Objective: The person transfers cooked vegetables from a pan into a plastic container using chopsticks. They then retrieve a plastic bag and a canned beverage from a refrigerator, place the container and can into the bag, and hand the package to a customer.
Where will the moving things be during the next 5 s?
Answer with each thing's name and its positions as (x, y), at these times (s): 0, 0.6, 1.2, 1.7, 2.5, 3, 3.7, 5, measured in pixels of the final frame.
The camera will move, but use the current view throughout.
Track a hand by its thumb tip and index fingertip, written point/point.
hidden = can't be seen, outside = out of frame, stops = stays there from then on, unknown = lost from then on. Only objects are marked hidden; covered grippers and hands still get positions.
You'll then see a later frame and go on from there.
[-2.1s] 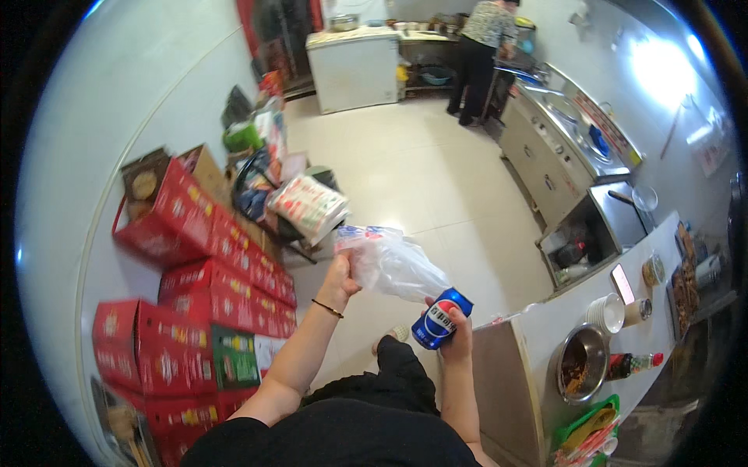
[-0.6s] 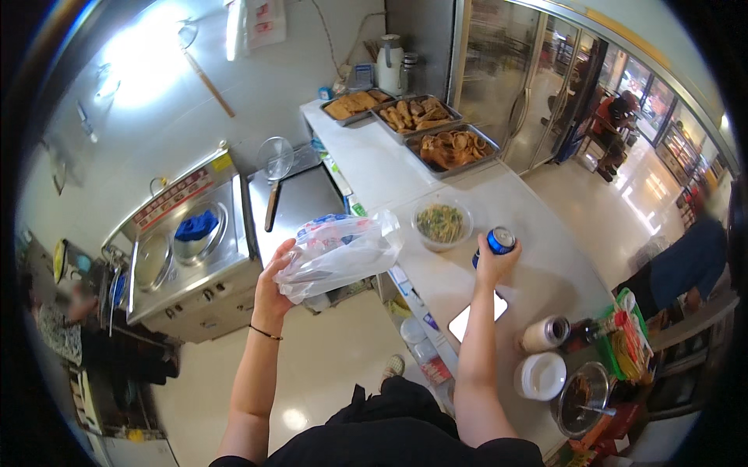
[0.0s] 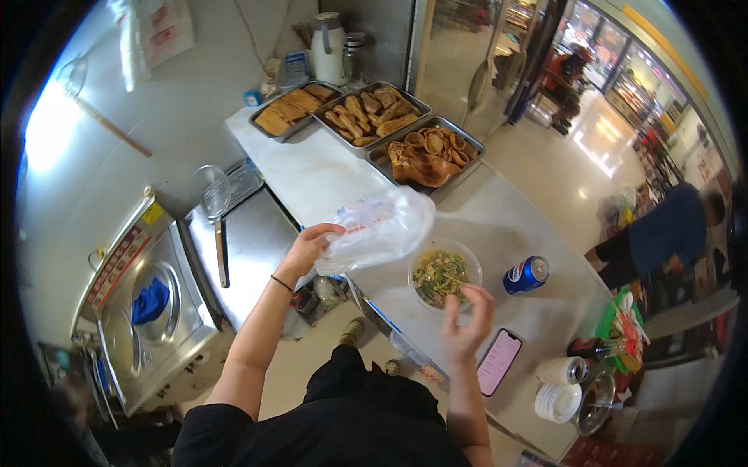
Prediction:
translucent plastic bag: (376, 229) (361, 224) (374, 237) (373, 228) (361, 231) (384, 231) stops
clear plastic container of vegetables: (444, 276) (444, 276) (458, 294) (399, 285) (402, 225) (389, 221) stops
left hand: (325, 247)/(339, 232) (333, 243)/(329, 217) (378, 262)/(388, 243) (389, 227)/(394, 226) (348, 219)/(361, 209) (335, 193)/(341, 172) (474, 385)/(481, 369) (464, 334)/(465, 310)
right hand: (454, 296)/(469, 286) (371, 256)/(382, 230) (472, 309)/(467, 313) (434, 307)/(428, 327) (433, 239)/(430, 248) (476, 350)/(507, 353) (564, 419)/(564, 421) (628, 330)/(627, 328)

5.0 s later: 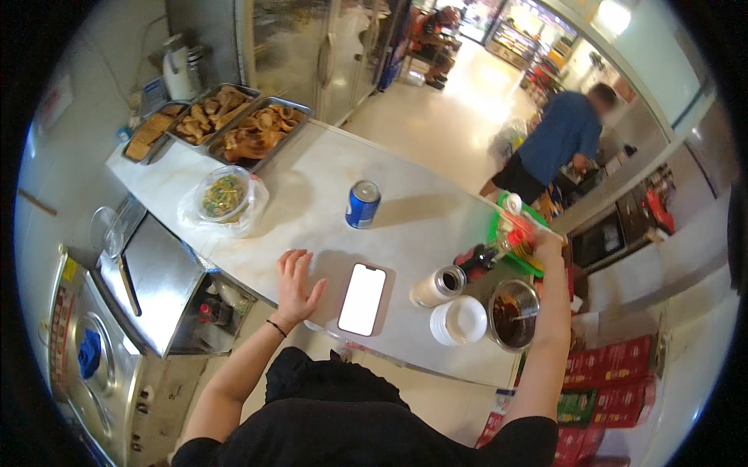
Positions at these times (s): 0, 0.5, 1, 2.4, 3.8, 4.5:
blue Pepsi can: (362, 204) (362, 204) (362, 204) (219, 183) (230, 183) (233, 181)
wrapped disposable chopsticks: (532, 231) (557, 218) (412, 198) hidden hidden hidden
left hand: (323, 281)/(313, 256) (227, 239)/(201, 220) (189, 191)/(191, 195) (223, 197)/(237, 166) (233, 194)/(239, 160) (236, 196)/(235, 170)
right hand: (536, 239)/(536, 238) (569, 233)/(571, 231) (361, 210)/(409, 198) (228, 203)/(236, 169) (364, 261)/(367, 256) (380, 255)/(384, 251)

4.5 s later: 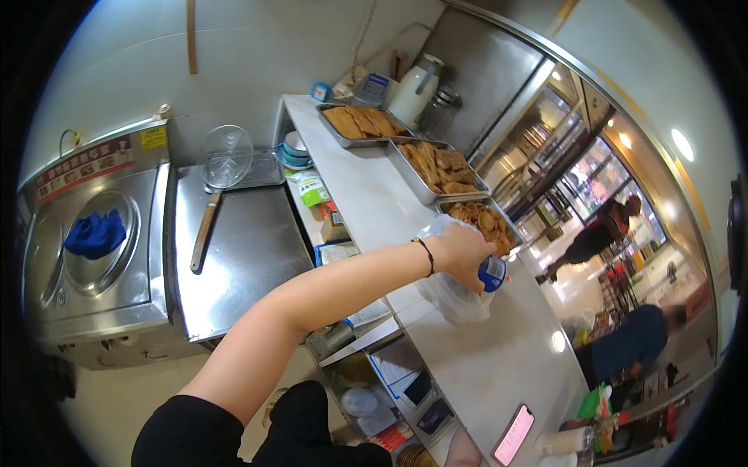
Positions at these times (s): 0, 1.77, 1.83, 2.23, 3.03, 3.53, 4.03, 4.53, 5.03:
translucent plastic bag: (453, 292) (459, 269) (456, 269) (457, 289) (504, 284) (511, 256) (483, 267) (478, 267) (468, 266)
blue Pepsi can: (490, 272) (498, 272) (500, 270) (506, 271) (529, 262) (575, 236) stops
left hand: (475, 285)/(481, 257) (451, 293)/(487, 270) (450, 291)/(485, 269) (451, 291)/(483, 269) (477, 286)/(494, 257) (502, 211)/(513, 211) (474, 231)/(488, 223) (489, 237)/(472, 255) (480, 241)/(474, 246)
right hand: (486, 390)/(488, 388) (493, 290)/(491, 289) (491, 290)/(486, 289) (483, 301)/(476, 302) (529, 265)/(529, 263) (530, 240)/(538, 227) (482, 237)/(490, 227) (501, 228)/(495, 224) (467, 261)/(474, 254)

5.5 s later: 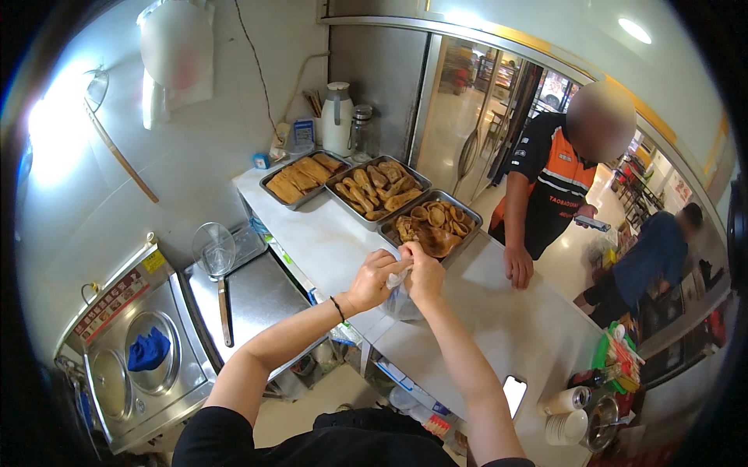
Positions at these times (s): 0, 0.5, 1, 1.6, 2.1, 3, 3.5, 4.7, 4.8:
translucent plastic bag: (402, 297) (413, 289) (403, 292) (433, 305) (441, 318) (436, 329) stops
sheet of green stickers: (334, 315) (334, 315) (334, 315) (334, 315) (334, 315) (334, 315) (338, 310) (296, 328) (296, 323)
left hand: (394, 278)/(408, 264) (398, 281)/(413, 256) (383, 299)/(391, 293) (426, 258)/(425, 259) (420, 303)/(425, 307) (373, 365)/(371, 355) (350, 320)/(339, 324) (279, 342)/(284, 331) (251, 332)/(261, 318)
right hand: (403, 257)/(405, 250) (419, 253)/(412, 251) (436, 262)/(436, 266) (453, 254)/(451, 256) (480, 289)/(474, 275) (473, 283)/(469, 279) (477, 282)/(479, 281) (326, 344)/(337, 328) (326, 333)/(322, 328)

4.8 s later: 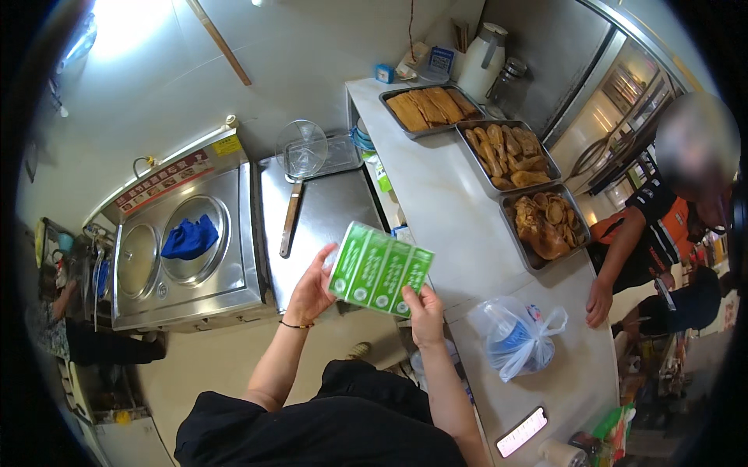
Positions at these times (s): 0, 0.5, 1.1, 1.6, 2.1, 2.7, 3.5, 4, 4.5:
sheet of green stickers: (380, 271) (424, 260) (435, 260) (458, 267) (456, 271) (449, 271) (434, 271) (446, 273) (435, 270)
left hand: (321, 261)/(338, 248) (377, 288)/(376, 290) (394, 288)/(395, 286) (409, 311)/(409, 306) (406, 308)/(406, 307) (409, 304)/(410, 305) (415, 301)/(415, 300) (420, 305)/(421, 305) (415, 301)/(415, 303)
right hand: (404, 291)/(401, 282) (418, 283)/(422, 274) (424, 291)/(424, 281) (435, 290)/(439, 279) (431, 292)/(436, 284) (424, 289)/(427, 284) (427, 306)/(429, 300) (429, 302)/(426, 300) (429, 301)/(428, 298)

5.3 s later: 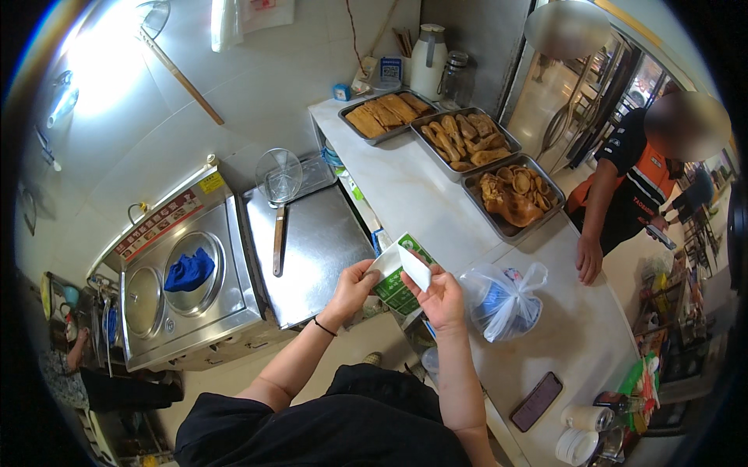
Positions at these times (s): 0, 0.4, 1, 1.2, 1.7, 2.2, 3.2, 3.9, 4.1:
sheet of green stickers: (400, 274) (416, 229) (456, 222) stops
single green seal sticker: (414, 267) (478, 283) (553, 300) (542, 290) (524, 292) (512, 299) stops
left hand: (378, 272)/(384, 267) (383, 227)/(388, 222) (511, 274)/(530, 248) (504, 267)/(511, 261) (481, 281)/(491, 284) (471, 293)/(485, 290) (479, 326)/(493, 327) (513, 281)/(514, 279) (517, 268)/(516, 265)
right hand: (435, 274)/(429, 270) (511, 308)/(505, 311) (576, 318)/(569, 315) (569, 301)/(561, 299) (545, 323)/(547, 318) (527, 333)/(530, 323) (528, 258)/(525, 263) (529, 285)/(542, 273) (519, 285)/(530, 273)

